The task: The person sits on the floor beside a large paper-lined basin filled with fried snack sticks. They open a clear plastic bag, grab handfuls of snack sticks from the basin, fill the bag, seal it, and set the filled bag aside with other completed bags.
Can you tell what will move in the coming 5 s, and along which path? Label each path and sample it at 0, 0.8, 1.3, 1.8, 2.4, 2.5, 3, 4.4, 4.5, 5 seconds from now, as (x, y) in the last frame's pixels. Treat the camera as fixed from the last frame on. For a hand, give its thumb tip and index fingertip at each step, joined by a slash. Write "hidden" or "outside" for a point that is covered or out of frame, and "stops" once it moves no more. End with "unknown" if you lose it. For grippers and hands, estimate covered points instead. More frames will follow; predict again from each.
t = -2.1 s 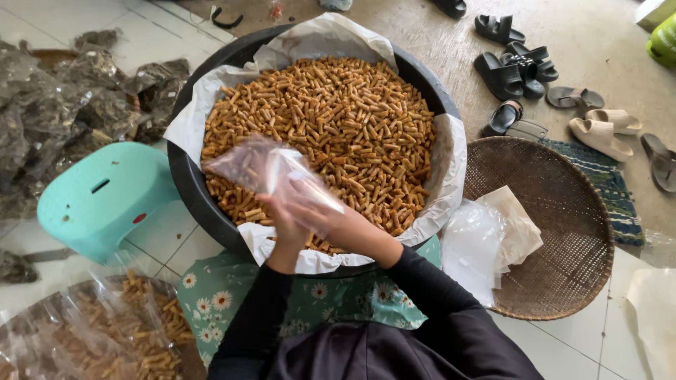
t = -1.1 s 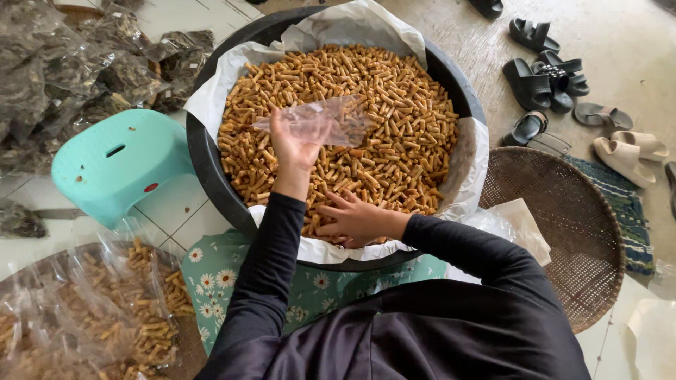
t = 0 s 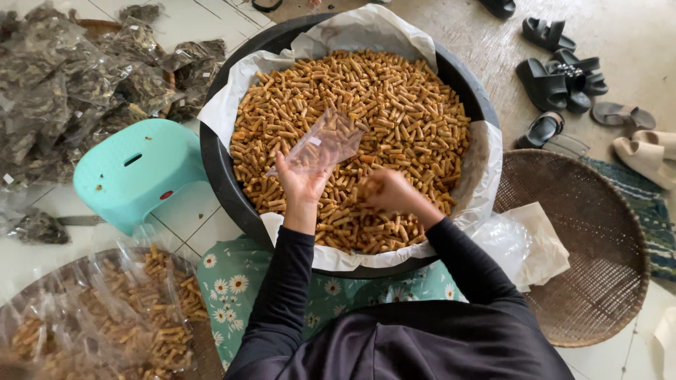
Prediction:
clear plastic bag: (321, 145) (343, 149) (320, 146) (332, 146) (336, 148) (333, 146) (332, 148) (85, 270) (0, 360) outside
handful of snack sticks: hidden hidden hidden (358, 192) (385, 104) (364, 116) (324, 155) hidden hidden hidden
left hand: (278, 152)/(304, 141) (301, 160)/(321, 151) (285, 160)/(313, 134) (286, 158)/(313, 140) (290, 160)/(315, 146) (290, 161)/(313, 147) (298, 155)/(306, 142) (33, 311)/(50, 272) outside outside
right hand: (370, 197)/(368, 190) (357, 118)/(367, 100) (361, 153)/(365, 135) (372, 211)/(352, 185) (377, 125)/(376, 112) (367, 133)/(360, 117) (374, 124)/(372, 116) (370, 157)/(372, 149) stops

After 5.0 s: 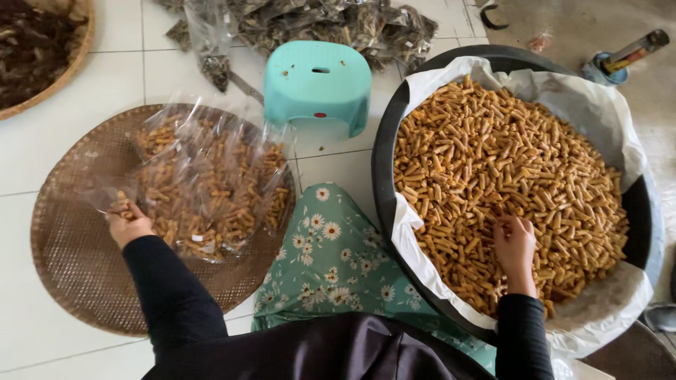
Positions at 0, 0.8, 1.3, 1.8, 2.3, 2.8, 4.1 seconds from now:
clear plastic bag: (110, 201) (150, 127) hidden hidden hidden hidden hidden
stack of clear plastic bags: hidden hidden hidden outside outside outside (431, 125)
left hand: (85, 199)/(98, 189) (155, 111)/(154, 120) outside outside/(506, 351) outside/(498, 361) outside/(505, 363) (423, 125)/(437, 81)
right hand: (498, 224)/(502, 219) (480, 223)/(481, 219) outside outside outside outside (492, 216)/(510, 204)

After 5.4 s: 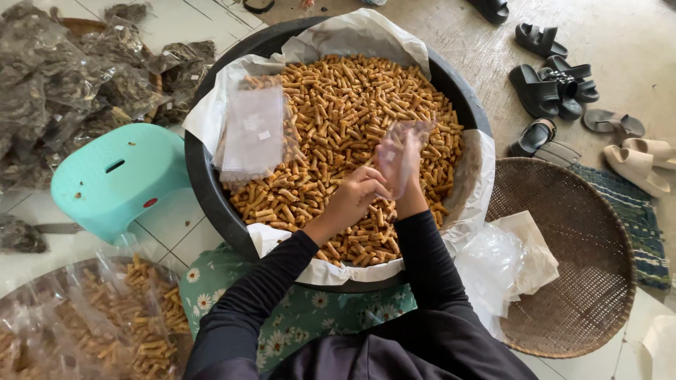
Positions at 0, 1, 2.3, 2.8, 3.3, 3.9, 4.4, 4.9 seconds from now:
clear plastic bag: (399, 156) (350, 112) (339, 172) (278, 133) (341, 150) (338, 161) (331, 165) (334, 165)
left hand: (379, 195)/(386, 195) (325, 136)/(324, 136) (332, 184)/(312, 135) (254, 115)/(215, 98) (302, 141)/(315, 148) (297, 158)/(318, 158) (291, 168)/(319, 155) (298, 170)/(324, 154)
right hand: (411, 134)/(400, 135) (388, 162)/(391, 154) (350, 194)/(354, 156) (351, 217)/(332, 186) (367, 255)/(349, 212) (374, 260)/(344, 223) (369, 223)/(357, 203) (364, 156)/(340, 137)

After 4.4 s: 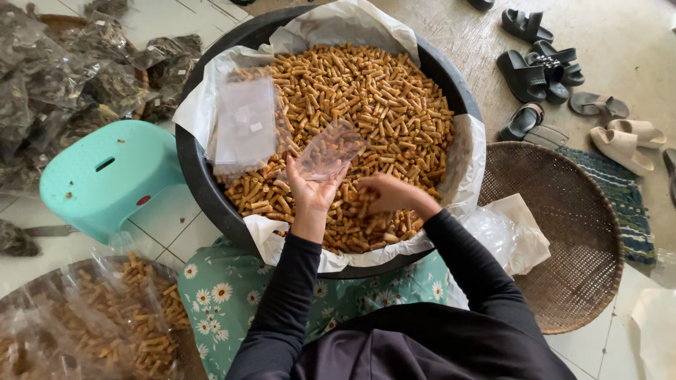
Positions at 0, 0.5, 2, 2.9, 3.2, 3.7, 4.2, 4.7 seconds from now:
clear plastic bag: (328, 152) (331, 152) (312, 148) (323, 152) (308, 163) (317, 159) (248, 176) outside
left hand: (288, 157)/(315, 143) (296, 158)/(320, 142) (275, 155)/(289, 149) (280, 165)/(299, 145) (280, 155)/(292, 139) (290, 158)/(299, 150) (214, 189)/(219, 187) outside
right hand: (369, 209)/(356, 189) (364, 138)/(338, 121) (357, 216)/(342, 204) (369, 92)/(354, 93) (347, 191)/(338, 173) (365, 178)/(363, 174) (322, 117)/(332, 110) (332, 166)/(332, 147)

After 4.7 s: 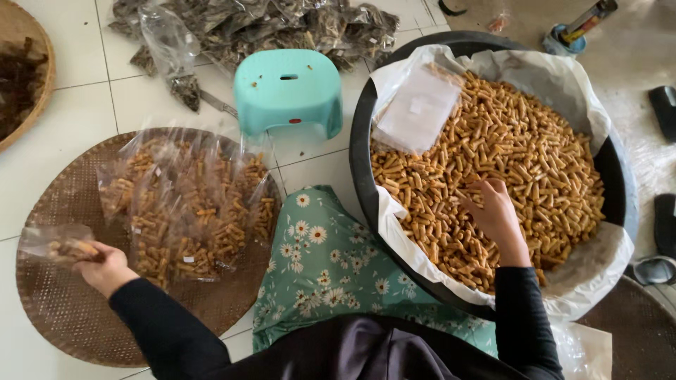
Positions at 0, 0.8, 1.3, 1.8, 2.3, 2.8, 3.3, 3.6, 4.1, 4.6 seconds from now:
clear plastic bag: (59, 245) (102, 188) (76, 184) (86, 219) hidden hidden hidden hidden hidden hidden
clear plastic bag: hidden hidden hidden hidden hidden hidden (491, 144) (482, 139) (500, 152) (540, 155)
left hand: (58, 249)/(65, 241) (99, 203)/(69, 170) (88, 198)/(61, 168) (70, 231)/(69, 228) (304, 133)/(300, 120) (417, 134)/(415, 131) (494, 128)/(481, 119) (497, 144)/(478, 138) (504, 164)/(502, 140) (511, 195)/(530, 171)
right hand: (462, 201)/(473, 186) (455, 208)/(463, 196) (444, 203)/(453, 192) (441, 197)/(450, 186) (462, 196)/(471, 179) (474, 197)/(481, 183) (496, 182)/(503, 173) (491, 185)/(495, 168) (501, 191)/(513, 172) (525, 189)/(547, 172)

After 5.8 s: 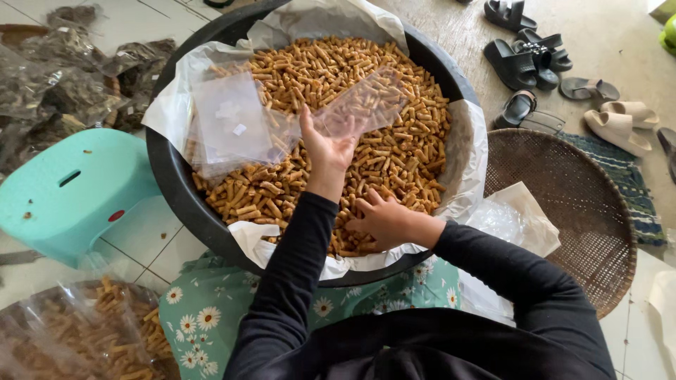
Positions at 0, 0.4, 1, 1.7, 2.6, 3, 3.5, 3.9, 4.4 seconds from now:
clear plastic bag: (359, 107) (357, 119) (350, 118) (341, 121) (355, 121) (358, 120) (353, 124) (353, 144) (361, 136)
left hand: (300, 106)/(314, 109) (300, 125)/(331, 127) (298, 130)/(330, 124) (294, 137)/(326, 119) (298, 135)/(329, 132) (301, 133)/(330, 135) (297, 135)/(333, 122) (301, 128)/(325, 116) (318, 116)/(331, 121)
right hand: (378, 250)/(344, 229) (382, 234)/(351, 220) (406, 150)/(392, 140) (359, 85)/(341, 82) (392, 232)/(388, 196) (415, 133)/(417, 126) (373, 87)/(374, 83) (375, 197)/(373, 163) (398, 192)/(394, 187)

